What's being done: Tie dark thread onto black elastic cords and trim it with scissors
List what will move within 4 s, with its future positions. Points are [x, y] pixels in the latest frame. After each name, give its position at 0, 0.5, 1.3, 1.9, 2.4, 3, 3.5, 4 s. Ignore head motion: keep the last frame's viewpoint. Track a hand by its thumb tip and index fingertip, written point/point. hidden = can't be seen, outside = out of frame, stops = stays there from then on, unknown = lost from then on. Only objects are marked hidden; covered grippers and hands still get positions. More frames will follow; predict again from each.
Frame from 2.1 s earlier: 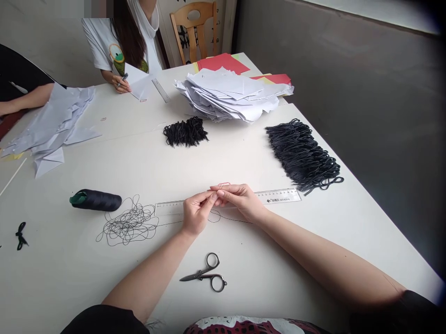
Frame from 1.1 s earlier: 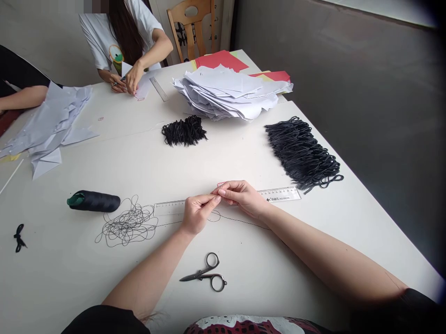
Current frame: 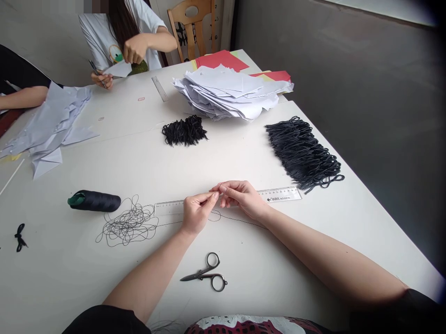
long tangled dark thread: [215, 206] [215, 206] [214, 206] [220, 197] [232, 196] [272, 232] [269, 215] [252, 217]
left hand: [219, 194]/[224, 201] [219, 194]/[224, 196] [220, 195]/[224, 205] [219, 191]/[214, 201] [206, 203]/[200, 212] [265, 221]/[261, 182] [270, 211]/[264, 212] [257, 216]/[251, 215]
right hand: [219, 187]/[213, 193] [218, 188]/[219, 194] [219, 189]/[217, 194] [230, 175]/[234, 180] [421, 123]/[443, 134] [346, 199]/[350, 212] [276, 187]/[278, 192] [264, 201]/[263, 206]

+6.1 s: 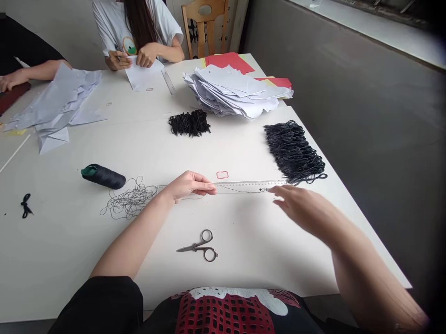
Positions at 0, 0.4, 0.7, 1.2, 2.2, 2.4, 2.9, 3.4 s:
small metal scissors: [200, 247] [197, 248] [198, 248] [228, 211] [226, 209] [226, 209] [225, 214] [227, 223]
long tangled dark thread: [217, 187] [213, 185] [213, 186] [214, 188] [214, 192] [214, 192] [206, 197] [214, 192]
left hand: [216, 187]/[215, 190] [214, 181]/[212, 184] [214, 180]/[212, 183] [217, 185]/[215, 188] [218, 189]/[215, 194] [218, 189]/[216, 193] [218, 187]/[215, 191] [227, 189]/[228, 190]
right hand: [271, 199]/[265, 196] [213, 246]/[207, 241] [210, 252]/[200, 242] [218, 225]/[234, 223] [216, 219]/[240, 216] [216, 219]/[239, 216] [232, 223]/[235, 223] [228, 203]/[225, 202]

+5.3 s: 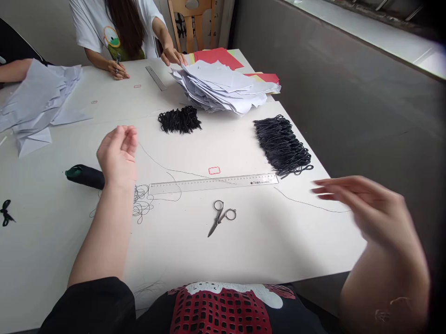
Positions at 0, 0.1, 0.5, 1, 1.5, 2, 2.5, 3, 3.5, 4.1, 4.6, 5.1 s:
long tangled dark thread: [157, 165] [164, 167] [173, 178] [173, 172] [209, 180] [215, 183] [215, 184] [215, 184] [216, 184] [215, 185] [222, 185] [217, 182]
left hand: [122, 128]/[124, 128] [148, 136]/[143, 126] [169, 148]/[159, 137] [174, 148]/[172, 151] [211, 176]/[209, 183] [215, 182]/[215, 189] [216, 185]/[218, 189] [216, 185]/[218, 191] [216, 185]/[217, 191] [216, 185]/[217, 190] [221, 189]/[223, 198] [219, 181]/[219, 186]

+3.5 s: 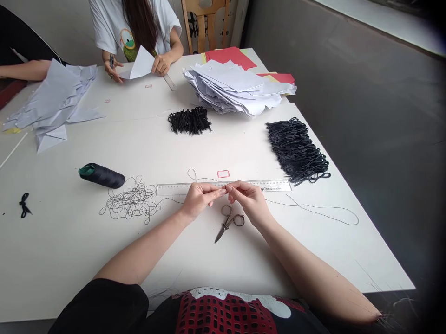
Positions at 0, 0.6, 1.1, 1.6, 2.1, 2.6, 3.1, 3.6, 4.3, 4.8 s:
long tangled dark thread: [226, 189] [225, 190] [232, 190] [228, 187] [226, 186] [229, 185] [246, 169] [219, 183] [232, 174] [237, 175]
left hand: [227, 190]/[227, 196] [226, 190]/[227, 195] [232, 195]/[233, 203] [230, 186]/[229, 191] [226, 186]/[224, 194] [226, 186]/[222, 193] [228, 187]/[219, 193] [220, 179]/[214, 185] [226, 188]/[223, 193] [225, 193]/[223, 195]
right hand: [226, 187]/[225, 192] [226, 187]/[225, 192] [237, 179]/[236, 184] [230, 185]/[228, 188] [234, 182]/[229, 187] [240, 176]/[240, 183] [305, 122]/[307, 132] [232, 170]/[224, 165] [243, 153]/[246, 158] [266, 141]/[269, 146]

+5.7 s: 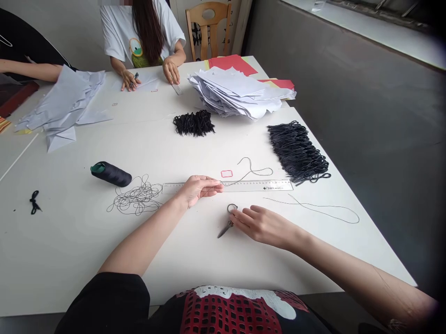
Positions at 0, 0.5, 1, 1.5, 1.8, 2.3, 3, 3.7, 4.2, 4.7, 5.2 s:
small metal scissors: [231, 222] [232, 209] [229, 208] [229, 207] [235, 223] [239, 233] stops
long tangled dark thread: [224, 184] [223, 185] [224, 187] [223, 187] [217, 189] [226, 191] [224, 187] [216, 190] [215, 183] [221, 182] [225, 184]
left hand: [221, 182]/[220, 184] [223, 181]/[221, 184] [224, 183]/[222, 185] [223, 182]/[222, 185] [222, 181]/[222, 183] [228, 189]/[226, 192] [224, 181]/[224, 183] [223, 174]/[225, 186] [217, 170]/[217, 177] [222, 175]/[221, 185] [228, 180]/[226, 190]
right hand: [243, 219]/[232, 217] [222, 217]/[241, 218] [220, 212]/[240, 216] [223, 215]/[241, 216] [247, 225]/[236, 221] [232, 196]/[227, 197] [226, 186]/[224, 190] [223, 192]/[219, 198] [219, 188]/[219, 190] [225, 174]/[223, 173] [227, 183]/[224, 183]

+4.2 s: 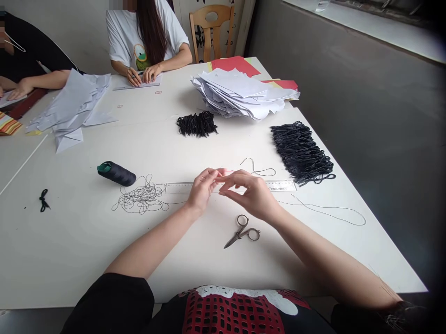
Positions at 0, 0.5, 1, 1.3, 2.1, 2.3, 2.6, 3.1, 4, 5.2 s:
long tangled dark thread: [218, 183] [224, 182] [228, 184] [230, 186] [230, 187] [230, 187] [231, 187] [233, 187] [224, 183] [226, 178]
left hand: [220, 170]/[220, 176] [225, 175]/[224, 184] [230, 180]/[228, 190] [233, 187]/[231, 197] [231, 188]/[230, 196] [232, 189]/[230, 197] [232, 189]/[230, 197] [230, 181]/[226, 190] [223, 177]/[218, 184] [227, 181]/[225, 180]
right hand: [222, 188]/[222, 190] [228, 173]/[225, 173] [230, 183]/[227, 183] [231, 183]/[230, 186] [231, 183]/[228, 188] [231, 184]/[229, 189] [232, 183]/[230, 190] [245, 172]/[249, 176] [231, 166]/[227, 171] [234, 170]/[235, 177]

